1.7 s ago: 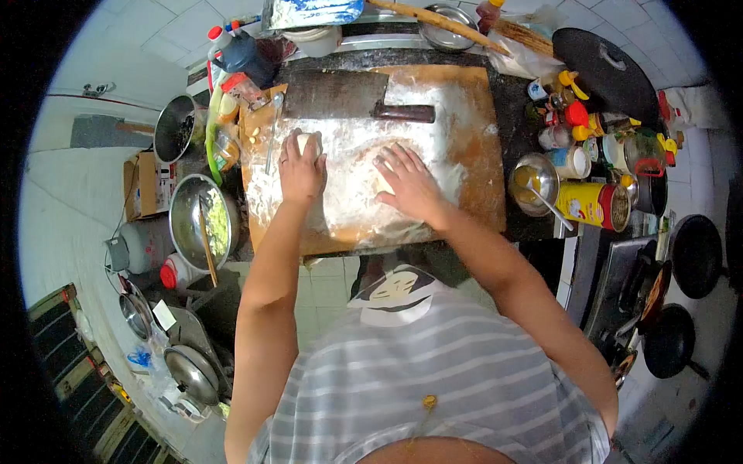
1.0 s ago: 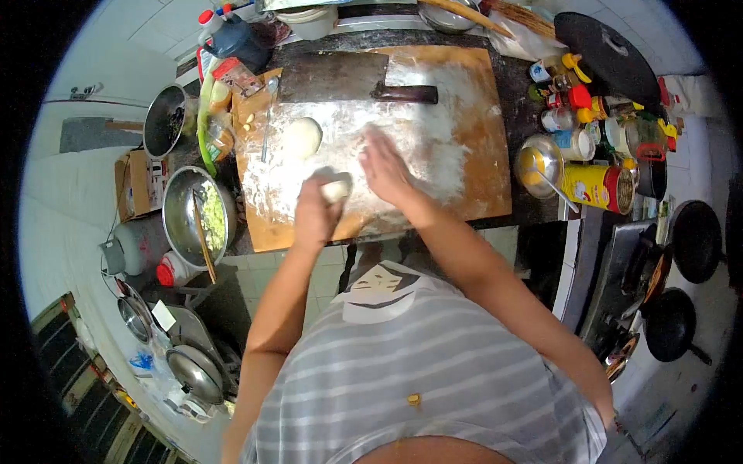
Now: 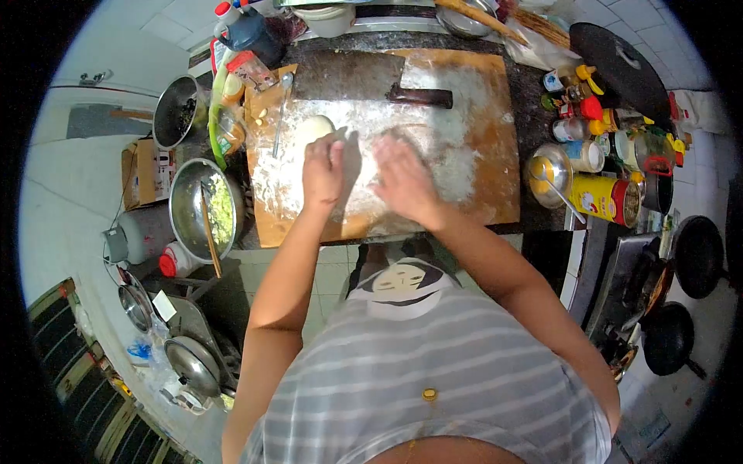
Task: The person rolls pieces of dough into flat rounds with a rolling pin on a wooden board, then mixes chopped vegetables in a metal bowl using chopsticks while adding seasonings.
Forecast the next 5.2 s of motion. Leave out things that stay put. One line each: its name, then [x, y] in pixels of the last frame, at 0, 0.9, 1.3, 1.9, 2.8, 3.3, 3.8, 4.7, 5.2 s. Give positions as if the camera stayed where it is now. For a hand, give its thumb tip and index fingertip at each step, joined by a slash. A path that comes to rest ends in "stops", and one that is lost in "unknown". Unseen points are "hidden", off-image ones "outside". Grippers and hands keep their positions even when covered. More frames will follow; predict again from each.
metal cleaver with dark handle: [362, 80] [461, 89] [489, 99] [481, 104] [494, 97] [457, 1] [451, 25] stops
wooden rolling pin: [476, 13] [476, 13] [476, 13] [476, 8] [434, 140] [434, 140] [434, 140] [382, 151] [391, 151]
white dough ball: [313, 131] [319, 103] [313, 91] [313, 101] stops
left hand: [338, 145]/[334, 135] [334, 110]/[325, 92] [341, 103]/[329, 79] [425, 191]/[415, 148] [418, 208]/[413, 162] [418, 201]/[411, 160] [410, 193]/[396, 152] [356, 173]/[321, 142] [371, 186]/[325, 154]
right hand: [374, 181]/[376, 147] [468, 133]/[489, 122] [475, 141]/[499, 140] [487, 18]/[485, 9] [500, 150]/[515, 121] outside [457, 93]/[475, 84] [416, 160]/[427, 115] [426, 155]/[440, 113]

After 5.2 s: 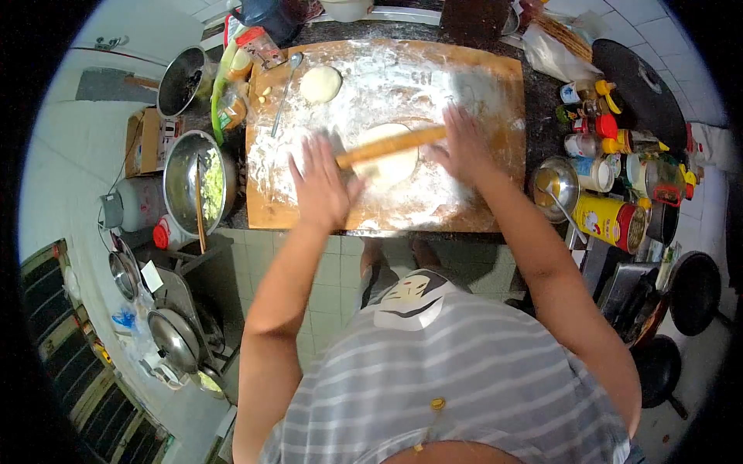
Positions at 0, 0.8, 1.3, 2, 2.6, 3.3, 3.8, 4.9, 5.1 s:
wooden rolling pin: [392, 144] [393, 160] [402, 187] [388, 166] [379, 100] hidden hidden [466, 99] [466, 99]
piece of white dough: [385, 158] [385, 158] [385, 158] [385, 158] [377, 145] [369, 154] [365, 152] [304, 180] [301, 183]
left hand: [366, 177]/[321, 139] [357, 192]/[317, 149] [363, 228]/[330, 191] [348, 185]/[307, 150] [395, 175]/[391, 135] [374, 140]/[363, 121] [368, 152]/[357, 125] [277, 169]/[289, 173] [291, 170]/[291, 175]
right hand: [428, 152]/[448, 111] [431, 170]/[460, 127] [442, 192]/[464, 147] [430, 163]/[451, 122] [422, 109]/[423, 92] outside outside [349, 153]/[345, 129] [391, 204]/[388, 170]

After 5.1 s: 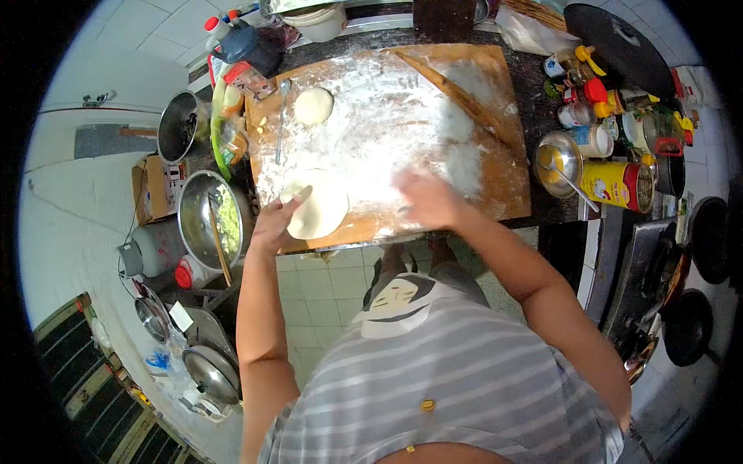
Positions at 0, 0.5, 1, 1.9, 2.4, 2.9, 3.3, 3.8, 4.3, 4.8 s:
wooden rolling pin: [454, 94] [454, 94] [454, 94] [394, 152] [407, 146] [416, 173] [396, 150] [405, 160] [408, 162] [402, 173]
piece of white dough: [315, 204] [395, 172] [407, 152] [401, 158] stops
left hand: [303, 194]/[303, 198] [387, 148]/[382, 149] [352, 146]/[348, 129] [372, 165]/[341, 138] [383, 177]/[340, 143] [394, 229]/[352, 195] [370, 185]/[324, 158] [382, 211]/[335, 180] [394, 224]/[346, 188] [388, 234]/[337, 203]
right hand: [404, 209]/[395, 177] [414, 172]/[411, 158] [372, 200]/[371, 157] [430, 169]/[425, 133] [441, 141]/[458, 100] [461, 174]/[466, 131] [436, 143]/[450, 102] [450, 159]/[453, 115] [463, 167]/[462, 128] [452, 176]/[450, 132]

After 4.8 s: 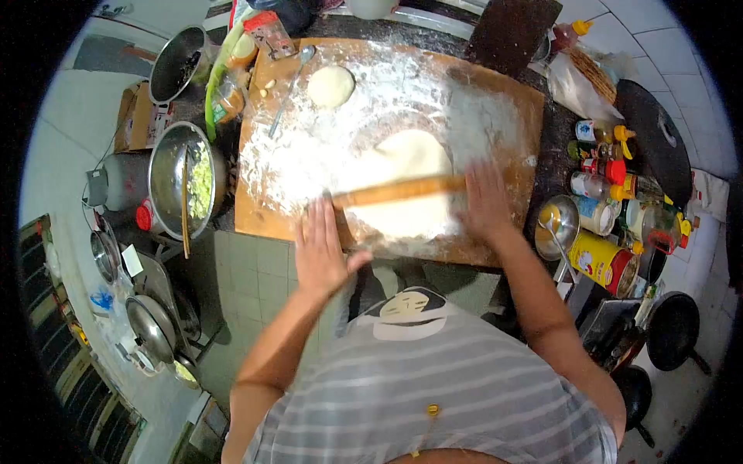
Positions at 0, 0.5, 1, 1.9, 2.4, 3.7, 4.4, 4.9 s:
wooden rolling pin: [401, 190] [391, 178] [424, 176] [380, 206] [459, 215] [488, 167] [410, 121] [448, 106]
left hand: [368, 252]/[323, 204] [361, 234]/[318, 194] [380, 193]/[369, 136] [354, 210]/[383, 172] [495, 215]/[519, 186] [508, 147]/[518, 111] [377, 130]/[337, 98] [439, 95]/[409, 52]
right hand: [450, 207]/[464, 163] [443, 190]/[444, 152] [450, 202]/[456, 185] [382, 258]/[377, 230] [441, 258]/[471, 243] [483, 212]/[504, 197] [443, 91]/[461, 59] [498, 92]/[519, 78]

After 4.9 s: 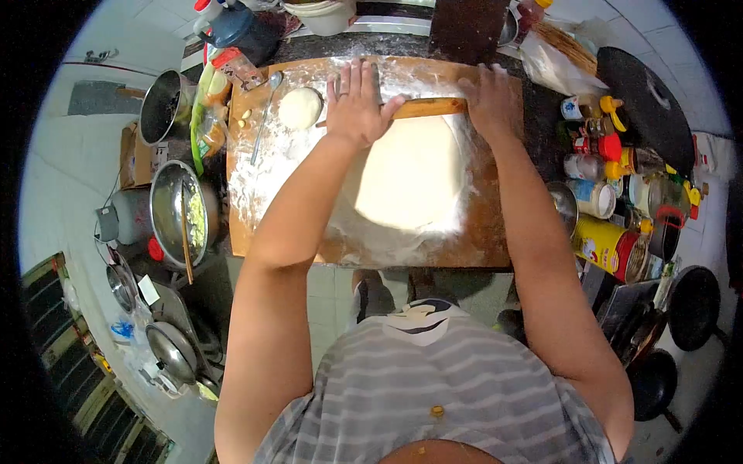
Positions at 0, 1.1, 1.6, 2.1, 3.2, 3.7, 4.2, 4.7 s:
wooden rolling pin: [412, 108] [408, 193] [428, 205] [390, 222] [416, 225] [487, 210] [491, 181] [478, 204]
left hand: [400, 98]/[364, 62] [399, 181]/[376, 137] [464, 194]/[483, 158] [411, 233]/[442, 201] [412, 211]/[438, 179] [518, 152]/[526, 107] [518, 148]/[527, 109] [509, 188]/[527, 153]
right hand: [463, 84]/[484, 65] [451, 191]/[467, 160] [439, 272]/[450, 255] [376, 281]/[389, 261] [421, 284]/[440, 259] [470, 260]/[496, 241] [487, 224]/[509, 205] [467, 257]/[493, 238]

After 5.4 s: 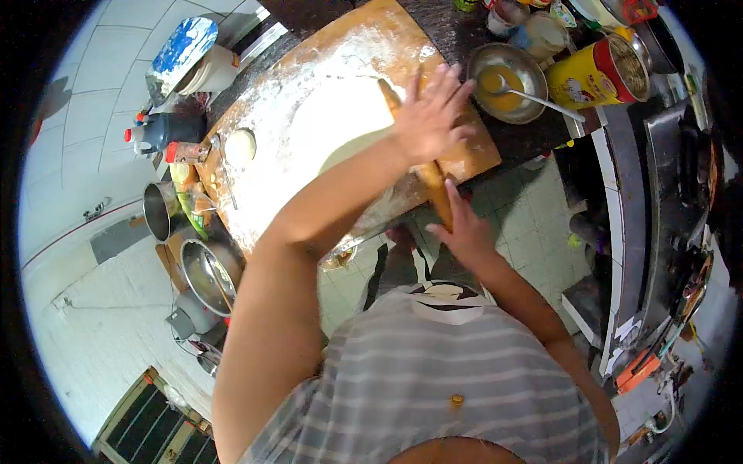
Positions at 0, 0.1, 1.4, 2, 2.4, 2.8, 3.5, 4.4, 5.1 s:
wooden rolling pin: [421, 160] [432, 144] [355, 67] [388, 85] [353, 111] [322, 136] [332, 178] [347, 186] [356, 174]
left hand: [463, 128]/[461, 81] [458, 85]/[433, 42] [337, 31]/[309, 17] [407, 64]/[395, 28] [375, 117]/[375, 77] [363, 123]/[357, 82] [333, 165]/[330, 129] [317, 215]/[296, 178] [339, 215]/[306, 187]
right hand: [435, 220]/[449, 181] [449, 207]/[465, 171] [389, 59]/[397, 45] [429, 125]/[438, 94] [376, 163]/[373, 131] [345, 182]/[344, 147] [381, 229]/[367, 206] [431, 206]/[414, 185] [418, 143]/[403, 122]

